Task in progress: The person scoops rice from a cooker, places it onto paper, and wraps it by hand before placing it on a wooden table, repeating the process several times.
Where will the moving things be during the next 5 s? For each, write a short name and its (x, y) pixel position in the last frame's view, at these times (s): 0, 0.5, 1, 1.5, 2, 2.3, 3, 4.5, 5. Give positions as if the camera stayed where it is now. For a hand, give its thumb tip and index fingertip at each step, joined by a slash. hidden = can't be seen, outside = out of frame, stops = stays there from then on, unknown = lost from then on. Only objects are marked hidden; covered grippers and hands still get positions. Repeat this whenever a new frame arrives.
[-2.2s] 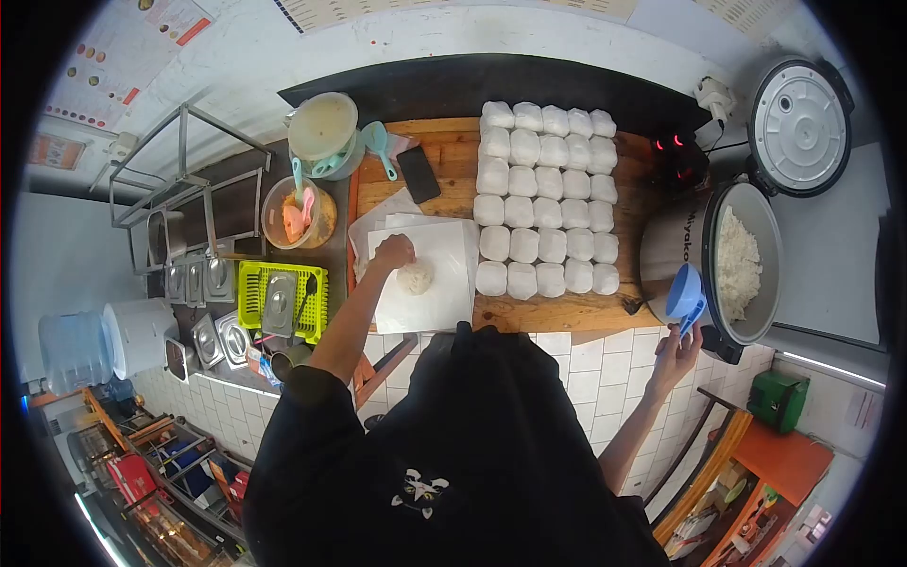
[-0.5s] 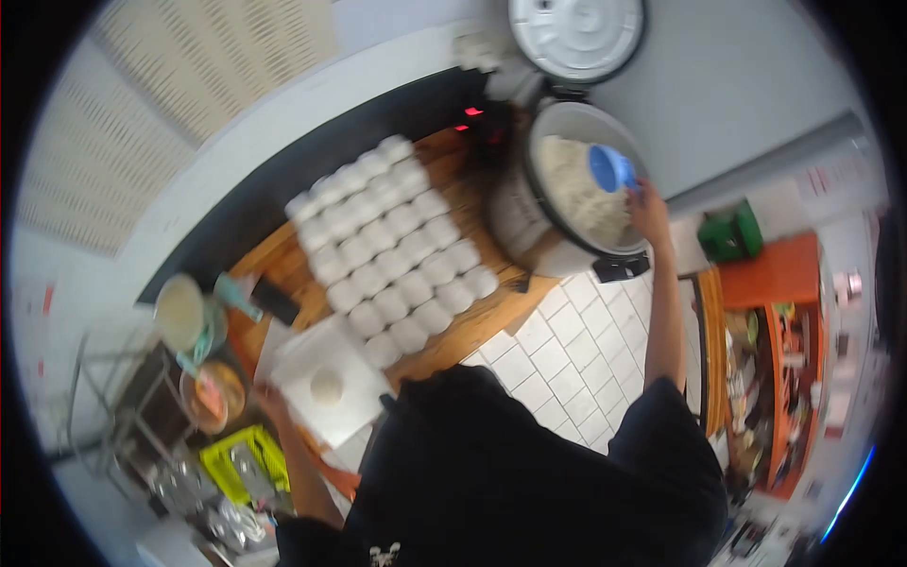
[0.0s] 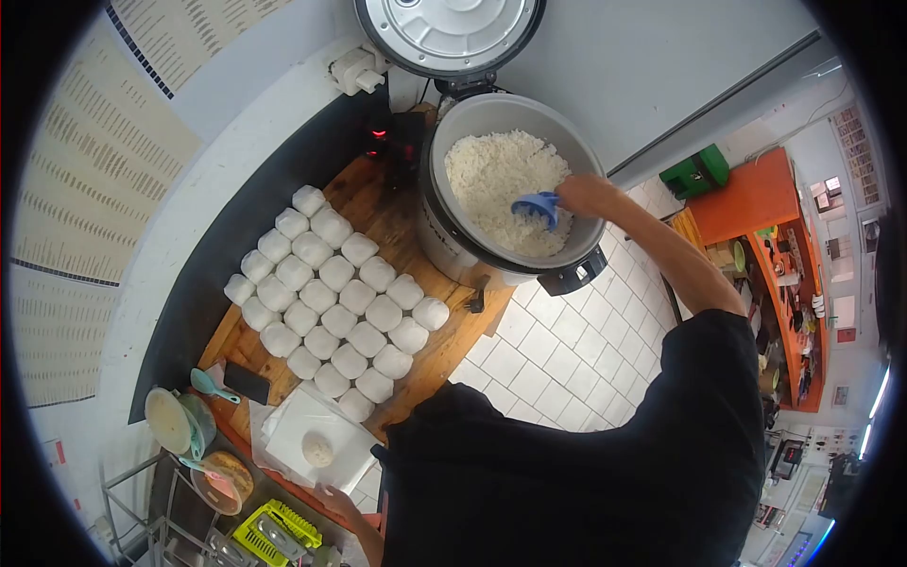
blue plastic rice scoop: (537, 208) (513, 234) (514, 211) (515, 229) (506, 212) (497, 224) stops
left hand: (325, 487)/(317, 483) (328, 484)/(322, 480) (331, 485)/(325, 480) (333, 482)/(325, 478) (334, 480)/(325, 478) (339, 481)/(323, 479) (343, 513)/(325, 512) (319, 477)/(312, 474) (289, 453)/(285, 443)
right hand: (562, 204)/(569, 202) (534, 232)/(540, 227) (558, 209)/(540, 192) (539, 225)/(549, 223) (538, 215)/(544, 222) (495, 173)/(501, 171) (305, 417)/(304, 415) (339, 444)/(339, 420) (305, 422)/(296, 422)

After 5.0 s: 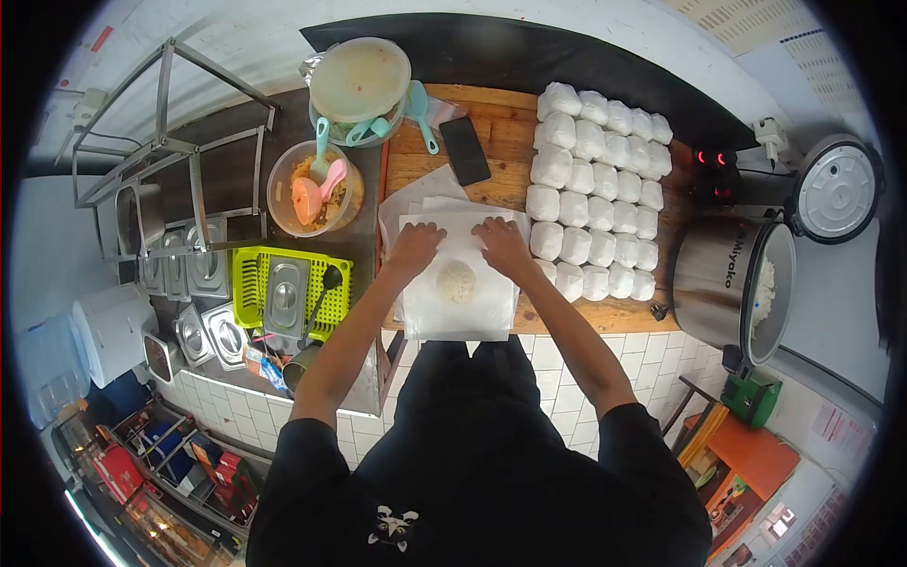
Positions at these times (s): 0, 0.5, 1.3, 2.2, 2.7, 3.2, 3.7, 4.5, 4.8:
white rice wrapping paper: (456, 281) (456, 281) (458, 297) (456, 277) (457, 281) (456, 281) (460, 293) (541, 256) (553, 253)
left hand: (431, 245)/(441, 234) (432, 246)/(438, 237) (445, 336)/(455, 325) (430, 286)/(425, 275) (433, 289)/(432, 279) (426, 291)/(426, 285) (440, 296)/(441, 282) (569, 290)/(557, 244) (602, 290)/(583, 241)
right hand: (490, 242)/(481, 232) (487, 251)/(475, 239) (469, 323)/(456, 292) (482, 285)/(490, 275) (480, 290)/(482, 282) (488, 291)/(484, 282) (475, 294)/(474, 278) (580, 239)/(559, 230) (596, 239)/(583, 220)

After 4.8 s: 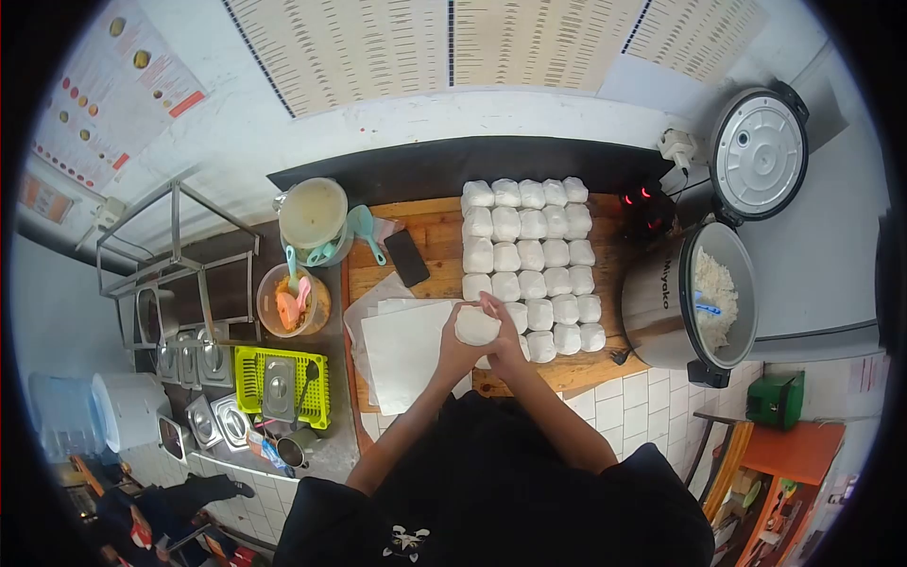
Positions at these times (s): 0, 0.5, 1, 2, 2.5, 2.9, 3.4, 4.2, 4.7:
blue plastic rice scoop: (706, 306) (706, 306) (706, 306) (694, 302) (700, 284) (439, 347) (408, 354) (726, 286) (690, 308)
white rice wrapping paper: (476, 326) (510, 274) (503, 256) (514, 245) stops
portion of white rice: hidden hidden hidden hidden (699, 274) (437, 344) (427, 347) (411, 353) (411, 353)
left hand: (504, 343)/(482, 308) (493, 259)/(499, 267) (484, 253)/(472, 244) (421, 340)/(421, 338) (409, 381)/(388, 361) (421, 402)/(383, 363) (421, 401)/(381, 363) unknown
right hand: (491, 304)/(484, 292) (510, 276)/(523, 255) (508, 244)/(522, 250) (695, 324)/(700, 319) (697, 314)/(691, 314) (458, 355)/(454, 353) (440, 367)/(421, 350) (738, 299)/(737, 301) (699, 320)/(702, 319)

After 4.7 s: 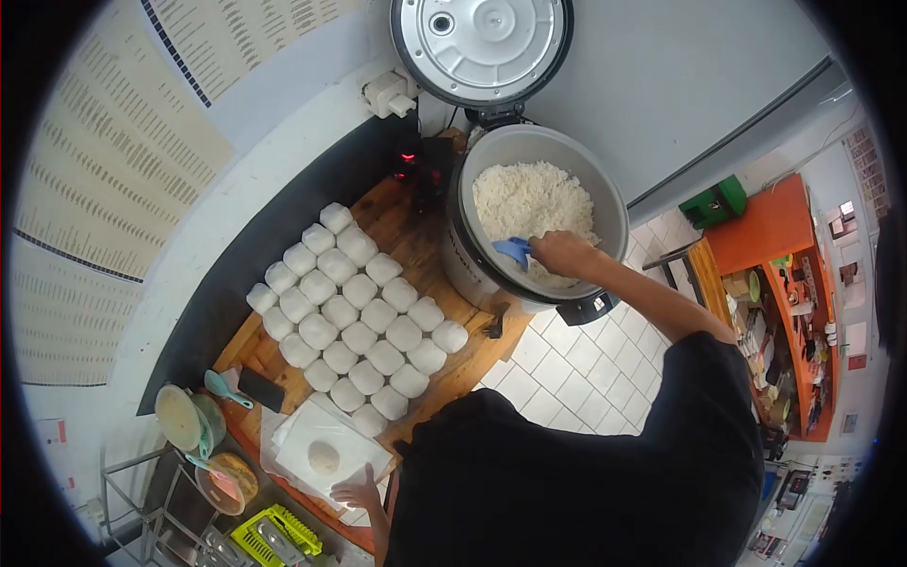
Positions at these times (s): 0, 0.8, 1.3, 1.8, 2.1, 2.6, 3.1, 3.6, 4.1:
blue plastic rice scoop: (514, 251) (500, 246) (519, 224) (534, 255) (542, 274) hidden hidden hidden hidden
portion of white rice: (323, 458) (323, 458) (323, 458) (323, 458) (323, 458) (326, 455) (330, 452) (333, 449) (340, 449)
left hand: (369, 463)/(332, 487) (367, 464)/(329, 488) (368, 464)/(330, 489) (368, 467)/(330, 487) (350, 469)/(330, 488) (341, 487)/(320, 489) (307, 428)/(297, 417) (309, 418)/(304, 411) (304, 423)/(301, 419)
right hand: (536, 254)/(542, 246) (519, 253)/(526, 251) (543, 240)/(543, 256) (475, 218)/(485, 231) (352, 449)/(354, 440) (332, 446)/(344, 441) (338, 452)/(348, 445) (343, 448)/(350, 443) (313, 428)/(308, 415)

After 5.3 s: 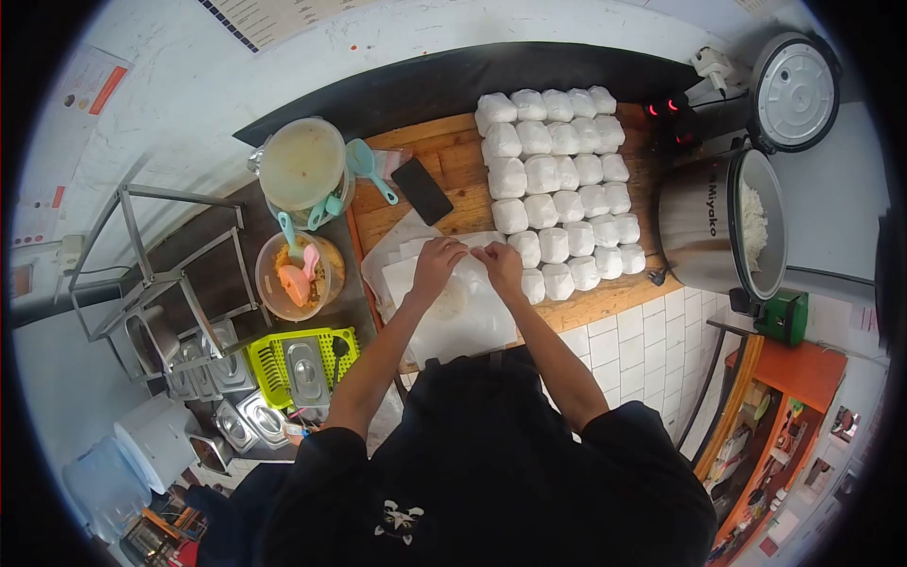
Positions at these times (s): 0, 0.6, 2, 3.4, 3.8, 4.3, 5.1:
left hand: (465, 256)/(463, 250) (471, 266)/(467, 255) (415, 293)/(419, 279) (433, 318)/(426, 312) (428, 317)/(422, 308) (429, 328)/(429, 321) (430, 320)/(429, 304)
right hand: (473, 252)/(486, 255) (471, 272)/(479, 253) (468, 274)/(458, 270) (466, 306)/(471, 294) (469, 300)/(468, 293) (471, 311)/(471, 309) (464, 301)/(458, 295)

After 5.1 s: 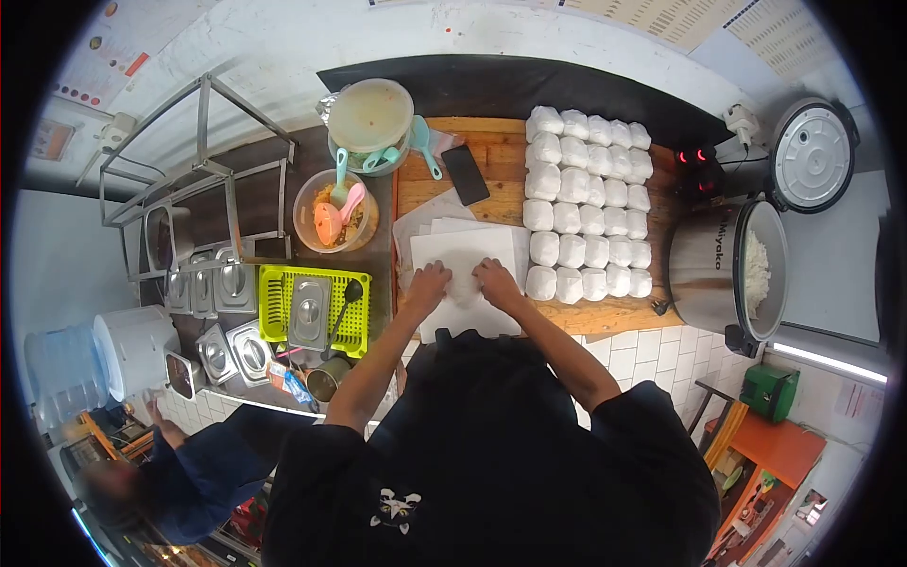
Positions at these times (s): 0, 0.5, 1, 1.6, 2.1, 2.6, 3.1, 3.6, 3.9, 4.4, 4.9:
blue plastic rice scoop: hidden hidden hidden (753, 286) (753, 286) (753, 286) (753, 286) (771, 253) (593, 259) (460, 287) (479, 264)
white rice wrapping paper: (462, 281) (475, 290) (485, 233) (560, 257) (600, 221) (598, 186) stops
portion of white rice: hidden hidden hidden hidden hidden hidden hidden (773, 244) (587, 249) (516, 268) (456, 284)
left hand: (444, 292)/(447, 276) (458, 290)/(452, 287) (509, 243)/(478, 219) (581, 284)/(570, 242) (592, 211)/(573, 202) (522, 281)/(511, 279) (512, 289)/(506, 287) (476, 305)/(457, 283) (473, 330)/(441, 286) (469, 329)/(427, 286) (470, 331)/(427, 288)
right hand: (480, 281)/(477, 273) (493, 287)/(492, 277) (513, 237)/(516, 224) (568, 229)/(545, 228) (595, 237)/(605, 227) (598, 190)/(612, 190) (739, 290)/(739, 290) (773, 284)/(766, 279) (605, 289)/(600, 275) (493, 304)/(469, 287) (512, 286)/(502, 266)

